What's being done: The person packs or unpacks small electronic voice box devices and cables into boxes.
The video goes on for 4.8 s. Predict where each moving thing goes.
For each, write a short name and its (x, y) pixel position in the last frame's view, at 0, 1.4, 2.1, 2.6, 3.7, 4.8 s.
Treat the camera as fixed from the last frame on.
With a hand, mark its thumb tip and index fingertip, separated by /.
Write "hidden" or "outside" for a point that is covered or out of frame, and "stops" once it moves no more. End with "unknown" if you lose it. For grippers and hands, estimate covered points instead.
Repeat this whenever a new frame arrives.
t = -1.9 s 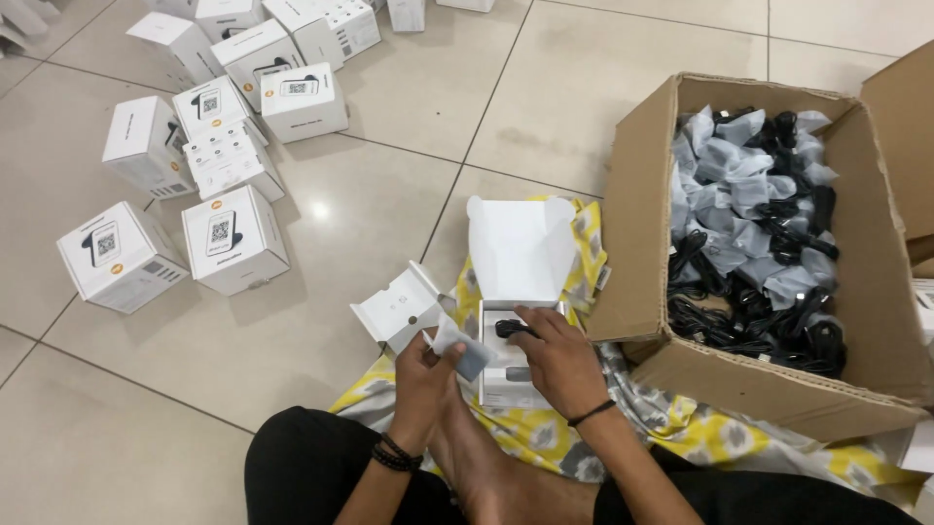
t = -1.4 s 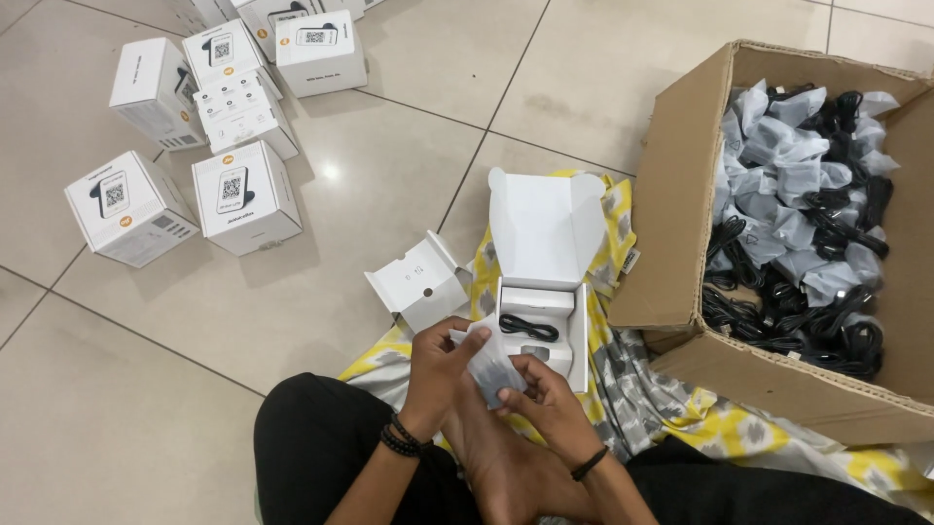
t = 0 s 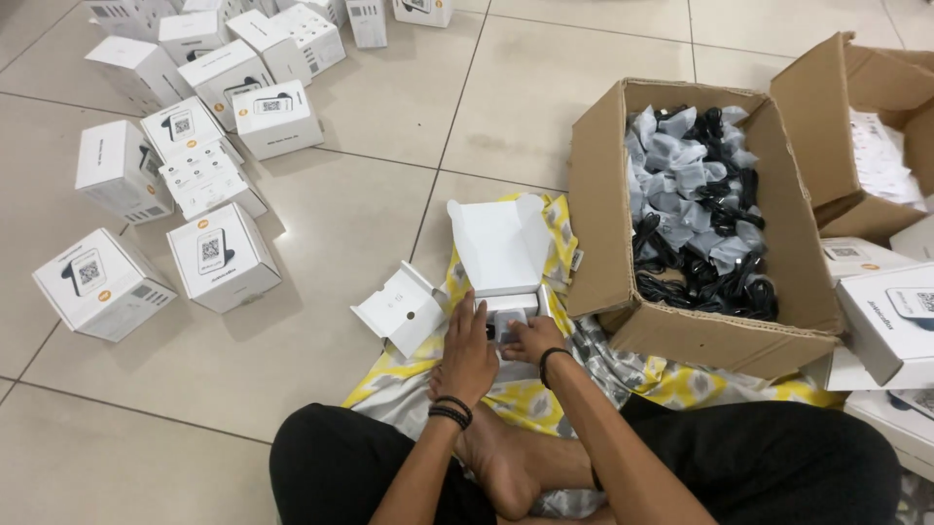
white folded cardboard insert: (400, 309) (400, 309) (479, 307) (507, 331) (500, 329) (501, 309)
left hand: (486, 341)/(480, 300) (405, 333)/(360, 309) (438, 348)/(424, 310) (470, 351)/(470, 324) (496, 351)/(493, 333) (434, 262)/(451, 254)
right hand: (512, 320)/(510, 331) (483, 316)/(486, 291) (511, 325)/(520, 291) (545, 339)/(548, 313) (535, 354)/(535, 318) (553, 237)/(523, 247)

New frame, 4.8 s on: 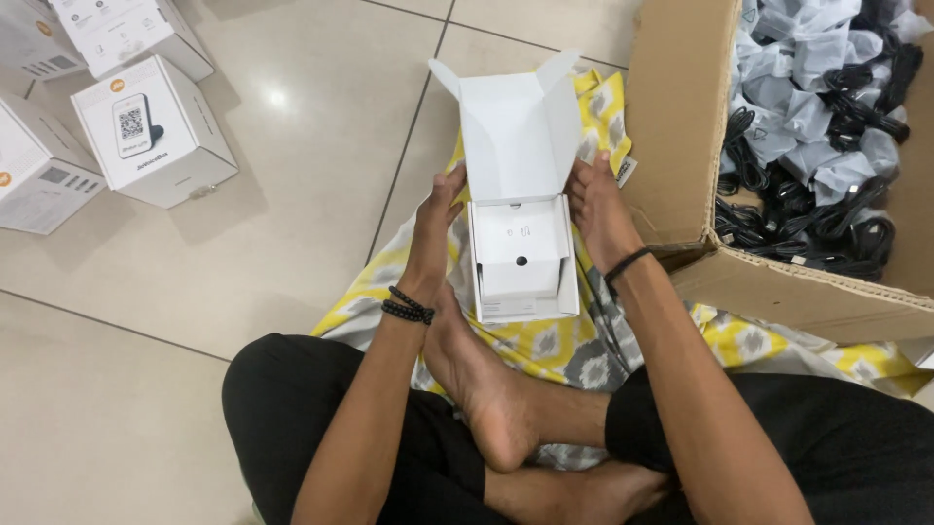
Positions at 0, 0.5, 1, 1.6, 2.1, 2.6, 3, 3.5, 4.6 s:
white JioVoiceBox product box: (521, 230) (538, 221) (549, 256) (536, 210) (544, 231) (558, 272) (550, 275) (561, 283) outside
left hand: (438, 178)/(464, 162) (433, 202)/(469, 185) (432, 214)/(473, 200) (474, 247)/(472, 204) (489, 248)/(480, 212) (471, 268)/(481, 208) (471, 267)/(492, 221) (502, 286)/(486, 226) outside
right hand: (607, 151)/(561, 157) (634, 190)/(596, 173) (645, 225)/(605, 214) (556, 273)/(557, 223) (590, 259)/(592, 215) (678, 266)/(626, 207) (642, 257)/(600, 239) (596, 295)/(591, 254) outside

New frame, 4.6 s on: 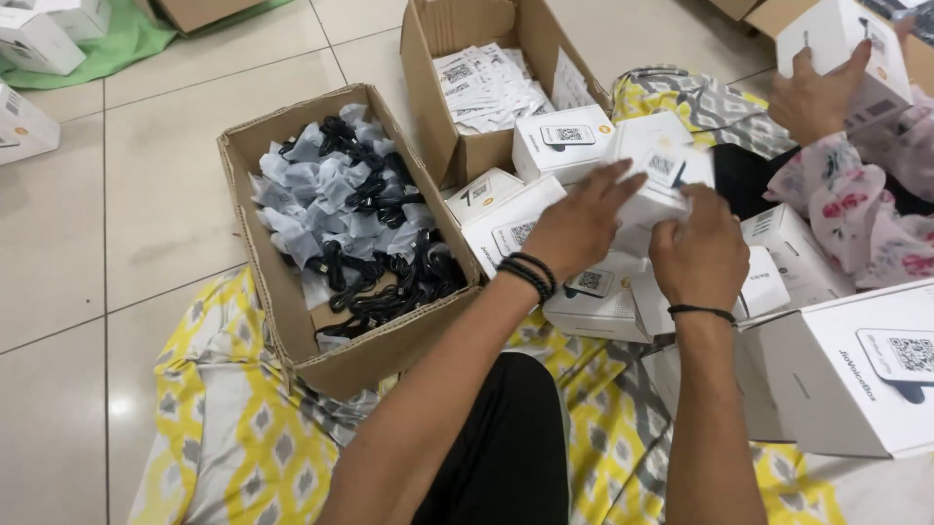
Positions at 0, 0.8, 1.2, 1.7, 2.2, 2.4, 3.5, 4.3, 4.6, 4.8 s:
white JioVoiceBox product box: (660, 178) (627, 200) hidden hidden hidden hidden hidden hidden hidden hidden
white JioVoiceBox product box: hidden hidden outside outside outside outside (155, 434) (136, 448) (123, 456) (156, 444)
left hand: (613, 221)/(637, 171) (561, 302)/(588, 261) outside outside outside outside (205, 485)/(138, 452) (204, 520)/(173, 473) outside/(141, 487) outside/(144, 493)
right hand: (676, 222)/(691, 185) (628, 245)/(638, 192) outside outside outside outside (244, 428)/(259, 426) (217, 482)/(225, 467) (215, 495)/(210, 472) (238, 494)/(235, 466)

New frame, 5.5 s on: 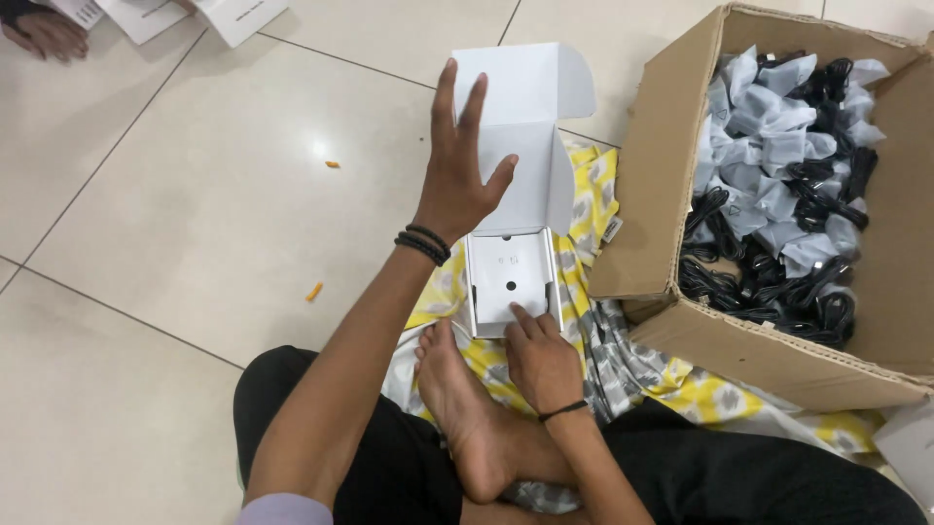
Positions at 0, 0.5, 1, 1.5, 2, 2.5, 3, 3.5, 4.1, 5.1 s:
white folded cardboard insert: (509, 274) (509, 274) (523, 266) (537, 237) (368, 247) (343, 296) stops
coiled black USB cable: hidden hidden hidden hidden hidden hidden hidden (787, 257) (903, 255) (891, 263)
left hand: (509, 159)/(483, 86) (470, 215)/(469, 213) (513, 275)/(501, 243) (521, 257)/(515, 202) (370, 262)/(332, 232) (481, 280)/(474, 252) (776, 283)/(781, 259) (717, 261)/(709, 260) (866, 258)/(862, 244) (796, 227)/(815, 205)
right hand: (511, 341)/(512, 331) (510, 342)/(515, 328) (503, 342)/(515, 320) (502, 339)/(516, 322) (502, 338)/(519, 327) (513, 350)/(525, 312) (845, 266)/(850, 260) (860, 275)/(859, 267) (903, 255)/(896, 261) (883, 256)/(916, 257)

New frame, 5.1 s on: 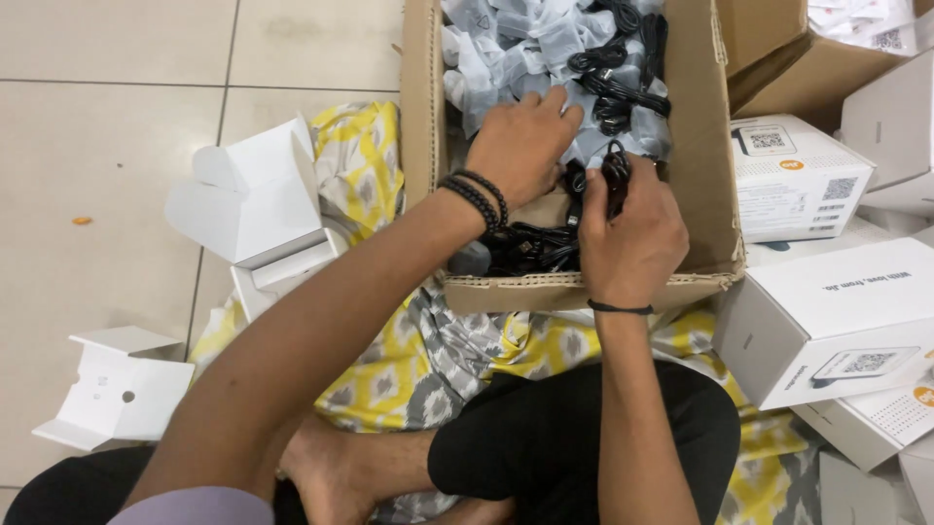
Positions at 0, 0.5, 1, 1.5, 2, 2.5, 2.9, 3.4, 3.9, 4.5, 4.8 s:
white folded cardboard insert: (117, 389) (117, 389) (117, 389) (117, 389) (117, 389) (117, 389) (117, 389) (117, 389) (117, 389) (109, 377) (63, 352)
coiled black USB cable: (614, 172) (519, 227) (282, 291) (261, 295) stops
power adapter in translucent wrap: (572, 124) (219, 306) (222, 339) (247, 358) (268, 386) (326, 296) (317, 276) (321, 268) (303, 277) (286, 282) (286, 282)
left hand: (547, 157)/(554, 130) (202, 320)/(235, 295) (226, 349)/(234, 318) (256, 351)/(260, 352) (265, 348)/(274, 356) (281, 303)/(281, 281) (287, 295)/(291, 265) (292, 295)/(298, 259) (277, 294)/(271, 264) (105, 395)/(59, 410) (77, 406)/(18, 389)
right hand: (594, 172)/(621, 163) (511, 217)/(526, 201) (294, 304)/(284, 286) (271, 383)/(274, 354) (279, 408)/(281, 345) (336, 286)/(344, 300) (333, 263)/(341, 278) (339, 256)/(343, 263) (325, 269)/(327, 246) (143, 350)/(133, 317) (134, 336)/(124, 291)

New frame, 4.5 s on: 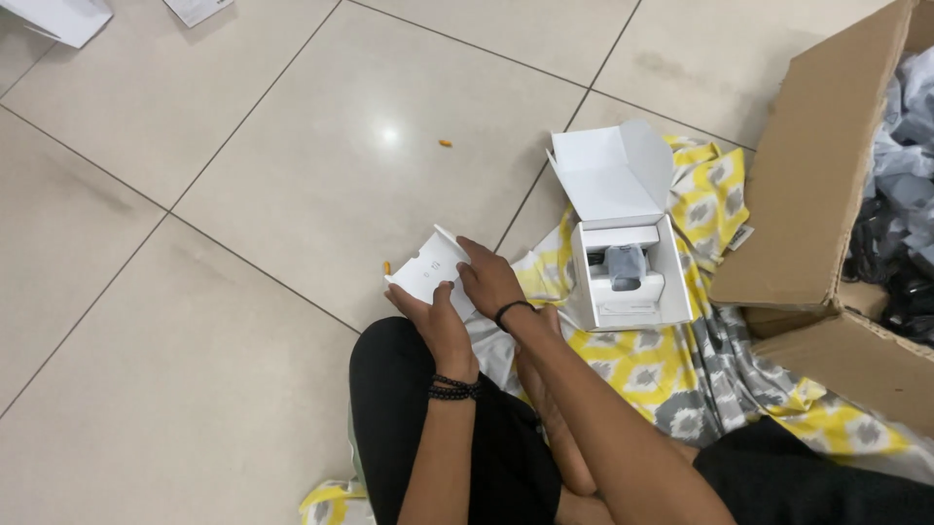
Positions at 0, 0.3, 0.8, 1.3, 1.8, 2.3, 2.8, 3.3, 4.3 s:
white JioVoiceBox product box: (628, 251) (628, 251) (628, 251) (628, 251) (628, 251) (628, 251) (628, 244) (642, 281) (656, 286)
white folded cardboard insert: (435, 273) (461, 240) (633, 267) (621, 267) (616, 269) (621, 272) (621, 272) hidden hidden
left hand: (444, 285)/(393, 280) (462, 284)/(420, 252) (586, 295)/(577, 244) (593, 300)/(578, 255) (587, 291)/(582, 242) (580, 235)/(554, 210) (554, 208)/(574, 191) (570, 248)/(584, 242) (580, 265)/(595, 218)
right hand: (461, 264)/(461, 236) (503, 252)/(508, 215) (677, 279)/(690, 243) (653, 289)/(667, 254) (647, 322)/(667, 257) (662, 239)/(683, 215) (746, 191)/(684, 190) (743, 245)/(676, 240) (780, 299)/(704, 255)

